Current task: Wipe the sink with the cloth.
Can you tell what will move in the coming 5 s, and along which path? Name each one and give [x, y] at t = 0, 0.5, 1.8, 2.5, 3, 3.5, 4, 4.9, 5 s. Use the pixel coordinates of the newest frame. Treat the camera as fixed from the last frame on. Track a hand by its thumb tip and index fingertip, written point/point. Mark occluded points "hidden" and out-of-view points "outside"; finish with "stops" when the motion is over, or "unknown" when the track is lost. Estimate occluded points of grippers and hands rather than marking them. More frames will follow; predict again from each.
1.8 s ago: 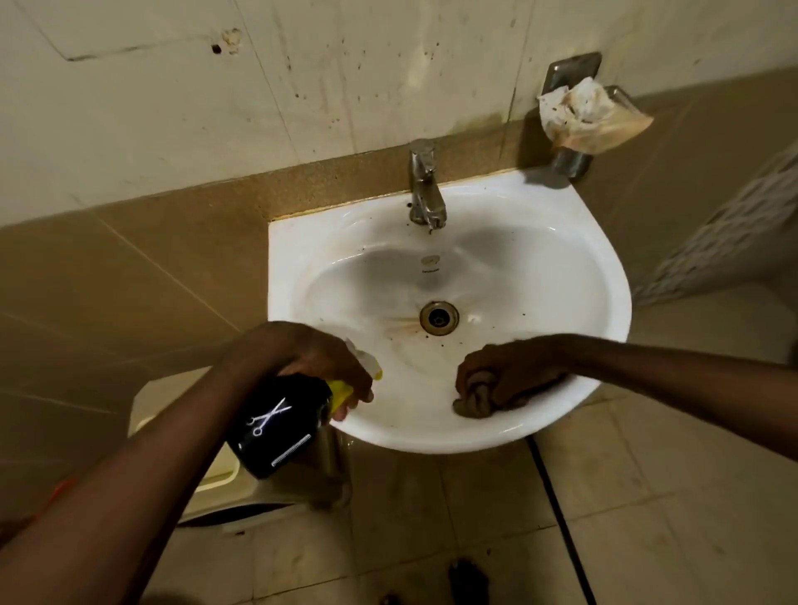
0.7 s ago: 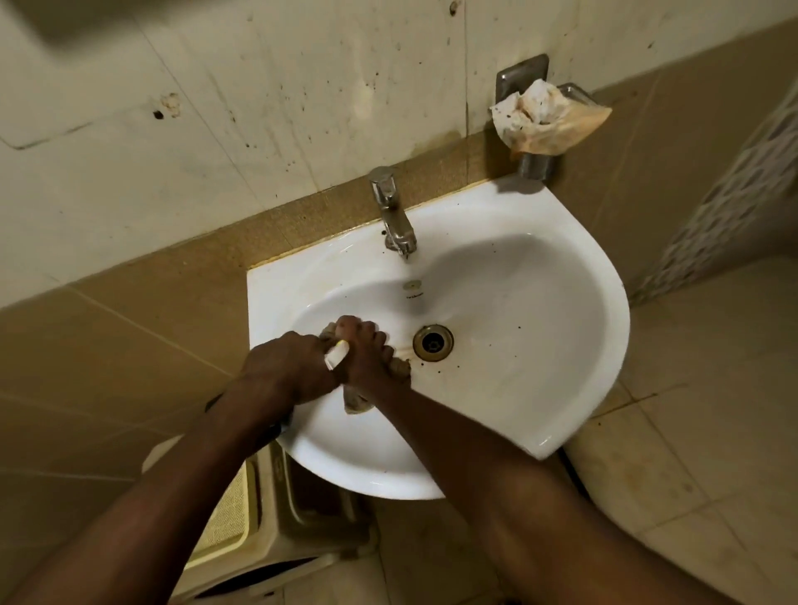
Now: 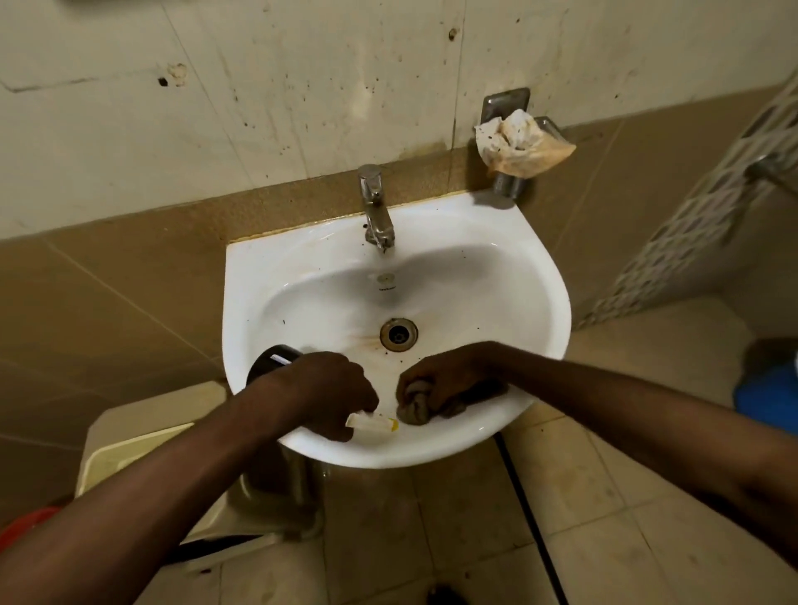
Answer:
black spray bottle with scissors logo: [299, 389] [354, 378] [297, 342] [290, 356] [279, 342] [291, 346] [302, 348] [321, 357] [316, 358]
brown cloth: [430, 402] [519, 342] [415, 379] [442, 386] [413, 327] [413, 337] [471, 302] [386, 279] [362, 286]
left hand: [362, 425]/[381, 401] [412, 402]/[419, 381] [354, 359]/[358, 344] [349, 369]/[352, 352] [351, 320]/[334, 320] [349, 318]/[334, 312] [360, 318]/[347, 307] [327, 297]/[324, 306] [313, 294]/[316, 313]
right hand: [431, 411]/[401, 407] [476, 365]/[477, 354] [405, 393]/[390, 376] [432, 406]/[415, 392] [370, 329]/[373, 316] [370, 333]/[375, 317] [436, 305]/[428, 300] [348, 284]/[341, 271] [319, 295]/[308, 280]

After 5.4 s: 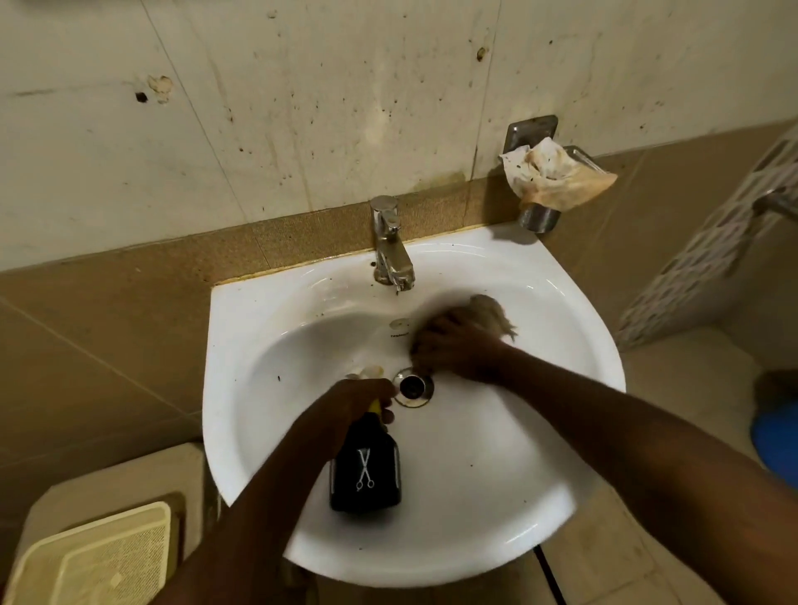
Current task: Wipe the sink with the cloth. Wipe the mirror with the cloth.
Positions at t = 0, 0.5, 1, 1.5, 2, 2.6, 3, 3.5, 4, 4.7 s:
black spray bottle with scissors logo: [365, 452] [340, 438] [319, 458] [341, 464] [474, 295] hidden hidden hidden hidden hidden
brown cloth: [471, 324] [427, 408] [416, 408] [460, 421] [569, 180] hidden hidden hidden hidden hidden
left hand: [396, 395]/[392, 400] [380, 379]/[372, 392] [355, 385]/[350, 397] [385, 385]/[374, 394] [600, 142]/[596, 96] unknown
right hand: [434, 357]/[420, 354] [370, 388]/[376, 370] [380, 424]/[369, 409] [417, 417]/[419, 404] [539, 171]/[559, 119] unknown

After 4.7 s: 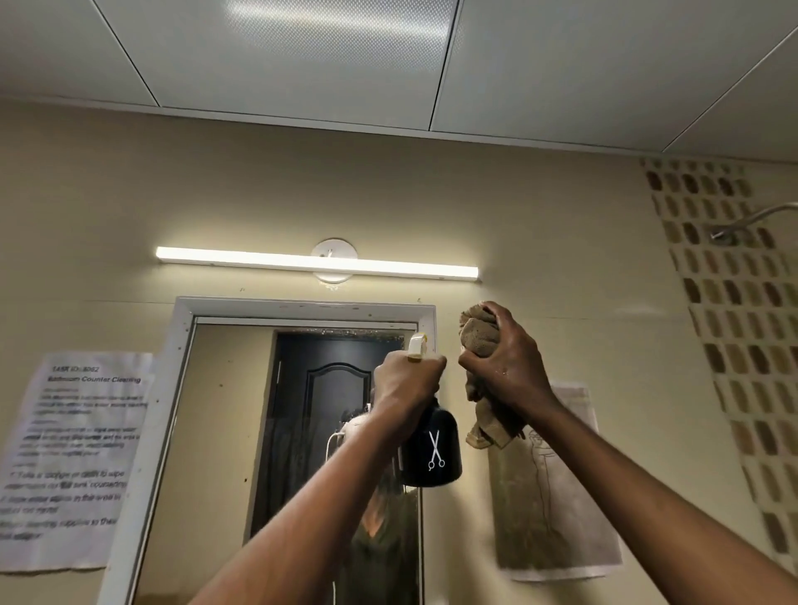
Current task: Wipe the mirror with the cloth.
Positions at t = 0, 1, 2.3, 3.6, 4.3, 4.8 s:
black spray bottle with scissors logo: [426, 428] [419, 461] [424, 571] outside outside outside
brown cloth: [484, 359] [442, 324] [450, 439] [462, 567] [452, 522] [463, 604]
left hand: [440, 360]/[441, 374] [441, 397]/[439, 405] [449, 495]/[450, 493] outside outside outside
right hand: [459, 353]/[482, 303] [419, 325]/[428, 288] [431, 439]/[422, 396] [444, 567]/[423, 512] [437, 521]/[426, 469] outside/[425, 557]

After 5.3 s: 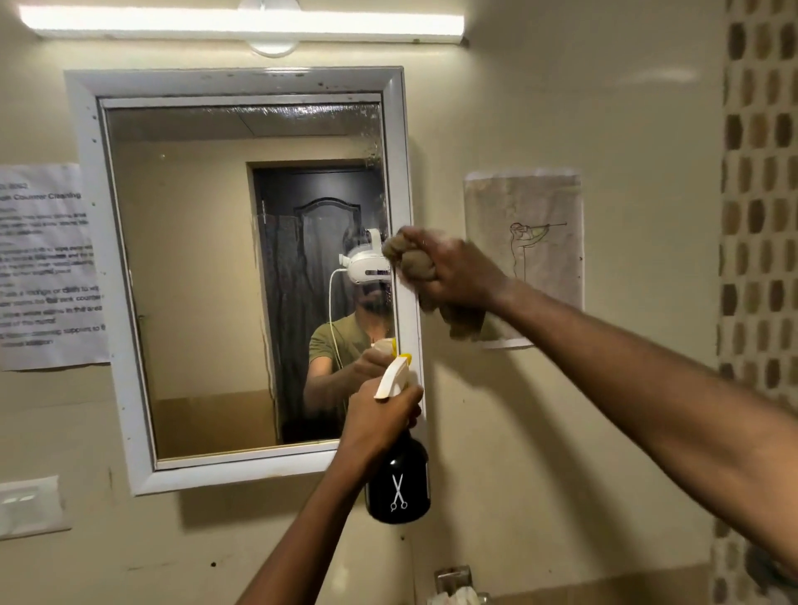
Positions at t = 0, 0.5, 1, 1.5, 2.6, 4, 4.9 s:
black spray bottle with scissors logo: [398, 460] [400, 474] [398, 521] [395, 557] [363, 589] [336, 571] outside
brown cloth: [428, 274] [423, 259] [430, 327] [447, 449] [454, 458] [424, 488] [373, 472]
left hand: [417, 388]/[423, 397] [418, 398]/[420, 413] [428, 451]/[420, 462] [415, 476]/[408, 492] [384, 506]/[376, 525] [358, 495]/[359, 507] [303, 529]/[297, 540]
right hand: [409, 277]/[402, 231] [400, 260]/[399, 213] [418, 331]/[402, 288] [438, 457]/[411, 421] [430, 453]/[404, 435] [397, 470]/[382, 432] [331, 473]/[324, 438]

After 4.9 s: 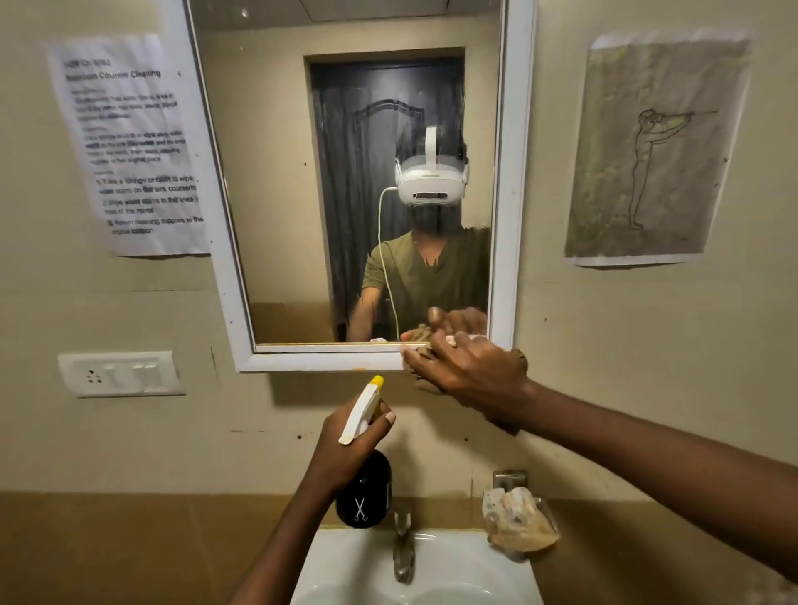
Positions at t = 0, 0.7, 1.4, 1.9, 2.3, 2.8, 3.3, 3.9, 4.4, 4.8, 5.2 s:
black spray bottle with scissors logo: [364, 473] [345, 479] [312, 472] [287, 469] [264, 475] [256, 477] [222, 485] [177, 451] [162, 438] [161, 420] [138, 402]
brown cloth: [459, 374] [431, 375] [415, 374] [406, 372] [387, 372] [387, 372] [306, 373] [331, 376] [284, 384] [267, 398] [238, 350]
left hand: [391, 416]/[385, 424] [371, 420]/[365, 431] [336, 405]/[333, 425] [317, 406]/[313, 422] [295, 410]/[291, 417] [282, 406]/[281, 425] [252, 414]/[246, 428] [215, 385]/[208, 401] [208, 375]/[207, 389] [199, 346]/[209, 364] [174, 323]/[183, 336]
right hand: [417, 371]/[410, 339] [384, 369]/[385, 338] [376, 374]/[369, 357] [364, 376]/[362, 356] [343, 374]/[340, 353] [344, 379]/[335, 356] [276, 376]/[260, 357] [286, 385]/[284, 355] [253, 375]/[251, 343] [238, 381]/[239, 351] [218, 322]/[225, 277]

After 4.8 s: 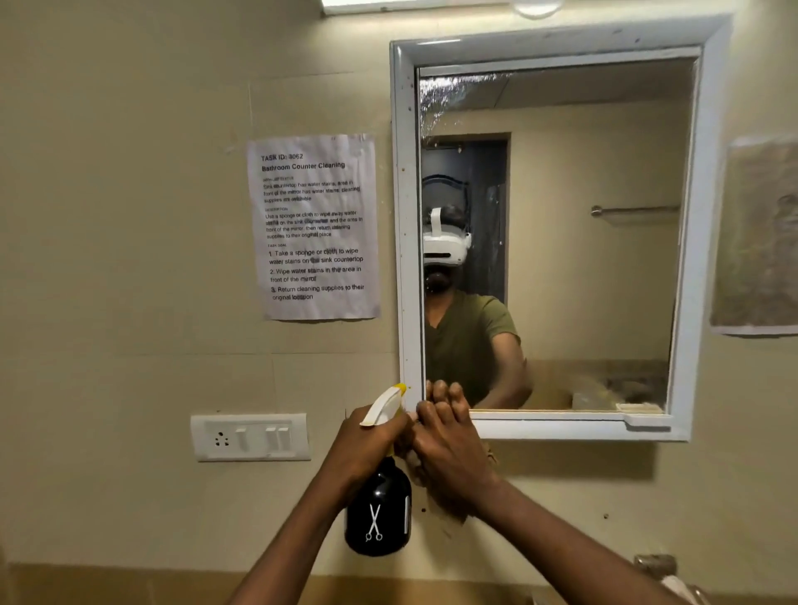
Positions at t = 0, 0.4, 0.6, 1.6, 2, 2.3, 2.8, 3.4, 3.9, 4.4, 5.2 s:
black spray bottle with scissors logo: [379, 492] [370, 472] [370, 459] [381, 372] [385, 360] [382, 328] [388, 310] [391, 242] [378, 201] [392, 193] [377, 122]
brown cloth: [443, 468] [424, 416] [413, 389] [421, 382] [422, 357] [406, 251] [418, 334] [406, 312] [401, 136] [398, 266] [390, 196]
left hand: [412, 414]/[412, 432] [398, 390]/[405, 403] [392, 383]/[397, 389] [410, 290]/[409, 303] [406, 287]/[410, 298] [406, 250]/[411, 254] [411, 229]/[411, 245] [417, 164]/[412, 176] [409, 119]/[413, 122] [421, 109]/[413, 126] [413, 30]/[405, 49]
right hand: [408, 448]/[409, 417] [403, 388]/[408, 344] [391, 373]/[405, 334] [404, 350]/[405, 315] [402, 317]/[402, 283] [399, 250]/[406, 194] [398, 292]/[406, 255] [413, 256]/[418, 237] [406, 116]/[412, 50] [439, 210]/[434, 180] [391, 139]/[406, 123]

